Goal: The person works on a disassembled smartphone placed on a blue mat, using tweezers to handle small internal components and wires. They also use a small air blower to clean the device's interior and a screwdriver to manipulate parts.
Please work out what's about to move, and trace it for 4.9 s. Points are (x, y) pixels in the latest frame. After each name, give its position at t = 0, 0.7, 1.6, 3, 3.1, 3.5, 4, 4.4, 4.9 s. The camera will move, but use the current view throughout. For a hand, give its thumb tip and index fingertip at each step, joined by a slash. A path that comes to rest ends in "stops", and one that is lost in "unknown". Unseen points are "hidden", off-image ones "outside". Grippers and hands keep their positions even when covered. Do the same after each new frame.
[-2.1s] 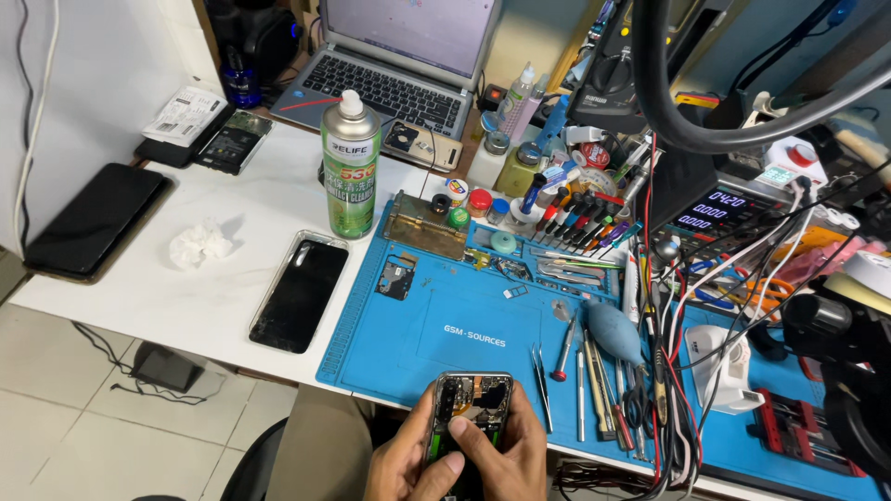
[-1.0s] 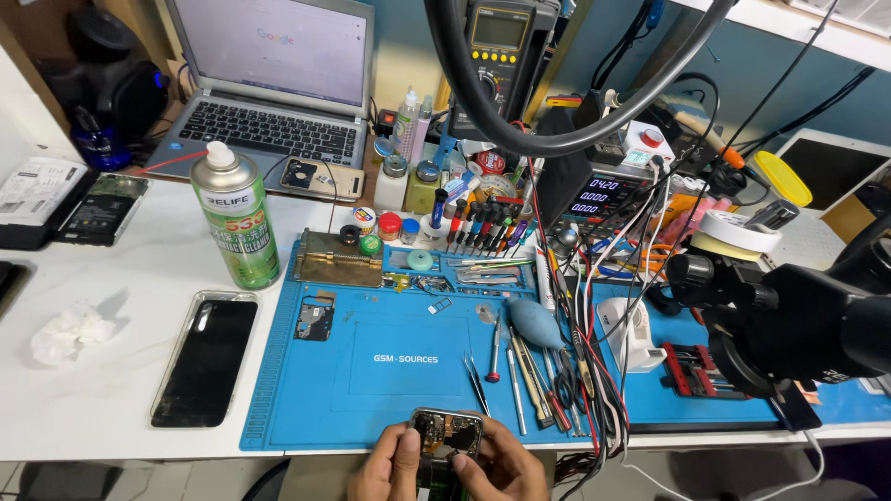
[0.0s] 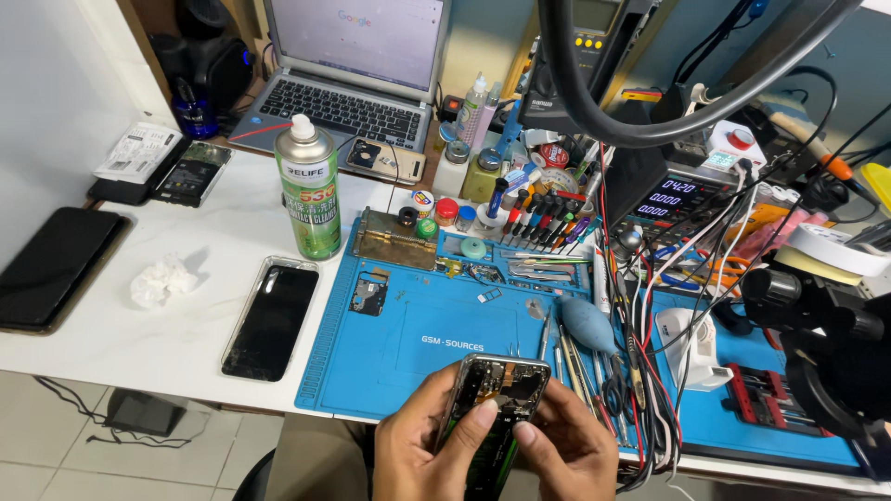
disassembled smartphone: (487, 426) (492, 425) (489, 441) (468, 424) (459, 426) (416, 437) (416, 383) (396, 349) (398, 341)
left hand: (491, 404)/(494, 366) (485, 414)/(485, 372) (482, 426)/(482, 386) (455, 414)/(452, 376) (446, 414)/(439, 378) (407, 418)/(403, 386) (413, 365)/(406, 354) (401, 383)/(385, 367) (419, 415)/(390, 330)
right hand: (520, 427)/(526, 372) (523, 430)/(532, 379) (519, 430)/(527, 385) (478, 419)/(481, 386) (464, 416)/(470, 388) (431, 412)/(429, 393) (428, 417)/(467, 339) (438, 420)/(434, 342) (445, 412)/(439, 339)

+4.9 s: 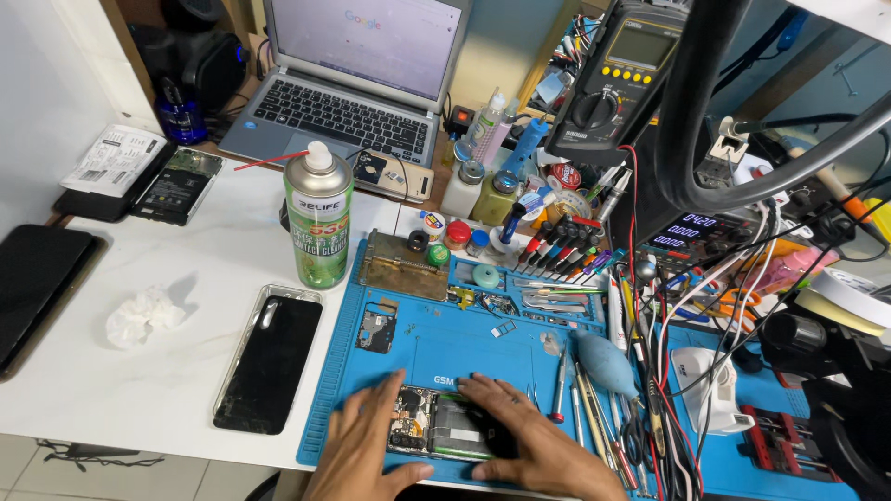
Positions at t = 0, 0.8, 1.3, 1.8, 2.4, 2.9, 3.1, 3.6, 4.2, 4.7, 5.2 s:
disassembled smartphone: (440, 424) (480, 459) (480, 459) (480, 459) (480, 459) (480, 459) (480, 459) (480, 459) (453, 438) (474, 404) (469, 500)
small SIM card tray: (503, 328) hidden hidden (524, 385) (532, 403) (524, 411) (521, 413) (523, 418) (534, 398) (520, 382) (578, 438)
left hand: (432, 468)/(401, 369) (489, 332)/(489, 332) (478, 312)/(477, 316) (510, 385)/(511, 356) (523, 404)/(497, 388) (509, 422)/(494, 399) (507, 424)/(488, 396) (497, 426)/(495, 404) (429, 465)/(417, 377) (440, 385)/(431, 363) (497, 419)/(505, 414)
right hand: (468, 474)/(457, 385) (510, 333)/(498, 323) (505, 337)/(505, 333) (535, 385)/(530, 382) (539, 415)/(559, 375) (522, 425)/(536, 381) (519, 427)/(532, 385) (521, 428)/(537, 386) (533, 405)/(544, 369) (522, 388)/(531, 358) (579, 454)/(605, 405)

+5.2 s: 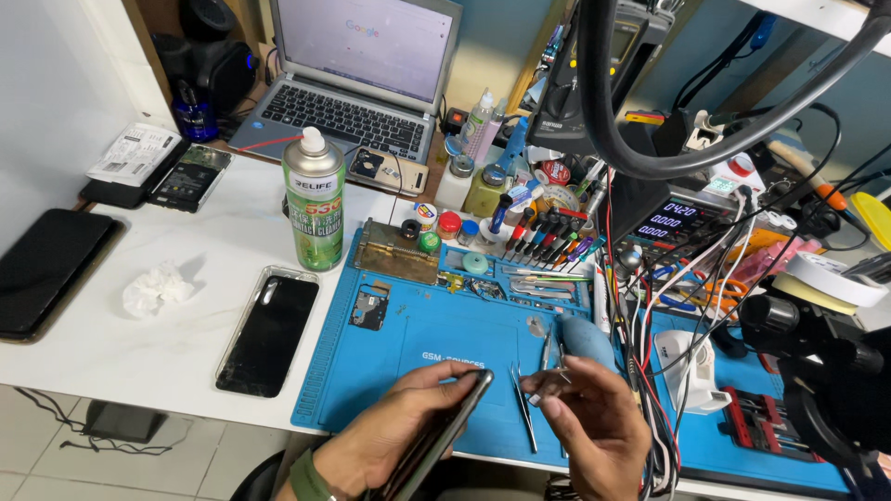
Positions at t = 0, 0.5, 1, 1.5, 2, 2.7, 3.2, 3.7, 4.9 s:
disassembled smartphone: (440, 434) (465, 500) outside outside (427, 491) (437, 403) (443, 387) (444, 392) (462, 397)
black motherboard cover plate: (369, 308) (369, 308) (369, 308) (369, 308) (369, 308) (369, 308) (369, 308) (370, 312) (416, 384)
left hand: (474, 378)/(484, 376) (505, 466)/(528, 479) outside/(489, 485) outside (462, 439)/(467, 473) (411, 354)/(393, 356) (406, 352)/(396, 342) (367, 341)/(381, 263) (412, 403)/(409, 349)
right hand: (546, 405)/(570, 359) (523, 476)/(517, 451) (523, 494)/(488, 470) (524, 499)/(488, 477) (486, 452)/(460, 431) (541, 411)/(529, 392) (451, 431)/(471, 358) (452, 426)/(466, 358) (423, 408)/(420, 362)

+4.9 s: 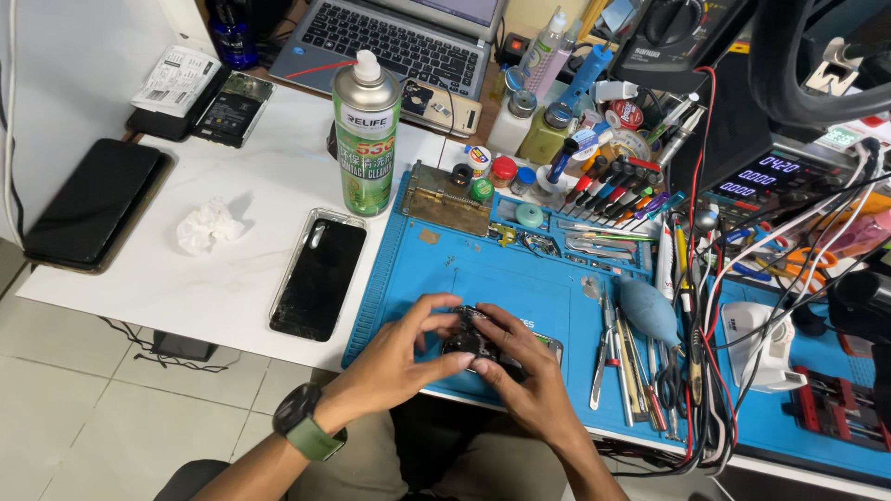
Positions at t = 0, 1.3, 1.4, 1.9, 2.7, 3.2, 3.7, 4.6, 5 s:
black motherboard cover plate: (469, 338) (465, 338) (465, 338) (479, 348) (513, 351) (496, 374) (512, 378) (482, 365) (497, 386)
black cleaning brush: hidden hidden hidden hidden hidden (709, 301) (556, 364) stops
left hand: (468, 359)/(463, 302) (432, 374)/(440, 359) (434, 373)/(439, 353) (456, 368)/(458, 338) (458, 339)/(524, 293) (431, 350)/(505, 282) (470, 391)/(497, 286) (432, 375)/(457, 298) (447, 396)/(476, 315)
right hand: (477, 363)/(474, 317) (473, 342)/(465, 318) (480, 338)/(477, 309) (527, 356)/(498, 348) (652, 363)/(657, 351) (714, 323)/(717, 317) (578, 392)/(583, 359) (571, 395)/(583, 367) (571, 384)/(583, 363)

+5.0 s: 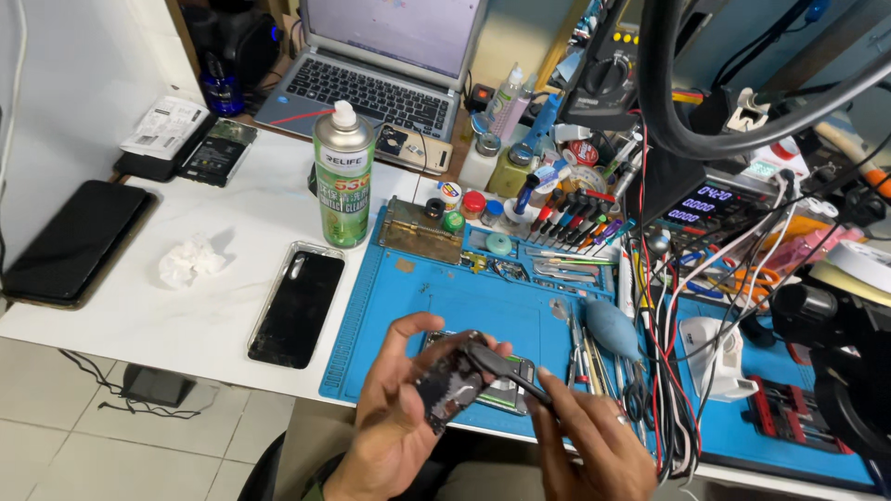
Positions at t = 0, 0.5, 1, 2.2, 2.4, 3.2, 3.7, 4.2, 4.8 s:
black motherboard cover plate: (454, 381) (446, 380) (468, 430) (470, 463) (483, 455) (469, 424) (489, 428) stops
black cleaning brush: (518, 379) (488, 475) (542, 301) (607, 468) (538, 420) (536, 435) (518, 449) (528, 431) (504, 454)
left hand: (412, 396)/(442, 329) (395, 395)/(439, 324) (436, 444)/(473, 356) (409, 468)/(464, 389) (452, 483)/(462, 385) (425, 445)/(459, 355) (453, 450)/(479, 362) (455, 456)/(477, 365) (459, 467)/(478, 369)
right hand: (534, 394)/(542, 372) (503, 472)/(490, 447) (495, 355)/(526, 303) (626, 479)/(596, 439) (564, 438)/(556, 413) (553, 453)/(539, 429) (538, 460)/(519, 442) (552, 446)/(538, 433) (527, 464)/(514, 448)

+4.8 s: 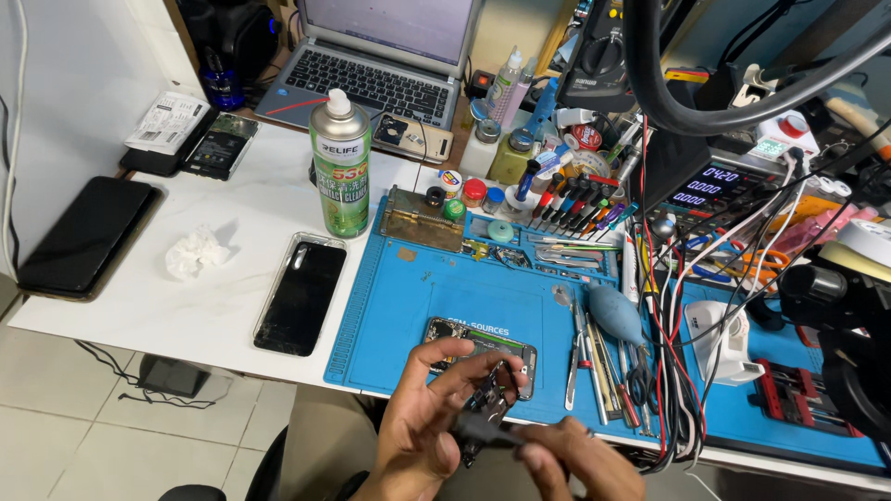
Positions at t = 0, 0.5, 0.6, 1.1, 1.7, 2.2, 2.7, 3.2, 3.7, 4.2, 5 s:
black motherboard cover plate: (484, 411) (478, 405) (459, 380) (439, 378) (426, 377) (439, 454) (415, 479) (440, 346) stops
black cleaning brush: (501, 436) (497, 422) (479, 436) (460, 483) (657, 317) hidden hidden hidden hidden hidden hidden
left hand: (448, 443)/(471, 350) (438, 440)/(465, 348) (416, 419)/(454, 336) (391, 393)/(434, 323) (381, 381)/(423, 330) (389, 451)/(441, 397) (373, 469)/(432, 441) (409, 390)/(415, 363) (412, 388)/(419, 363) (414, 364)/(417, 353) (423, 333)/(427, 321)
right hand: (523, 444)/(511, 429) (522, 429)/(508, 432) (508, 436)/(499, 439) (496, 457)/(494, 456) (645, 365)/(646, 339) (512, 443)/(473, 453) unknown

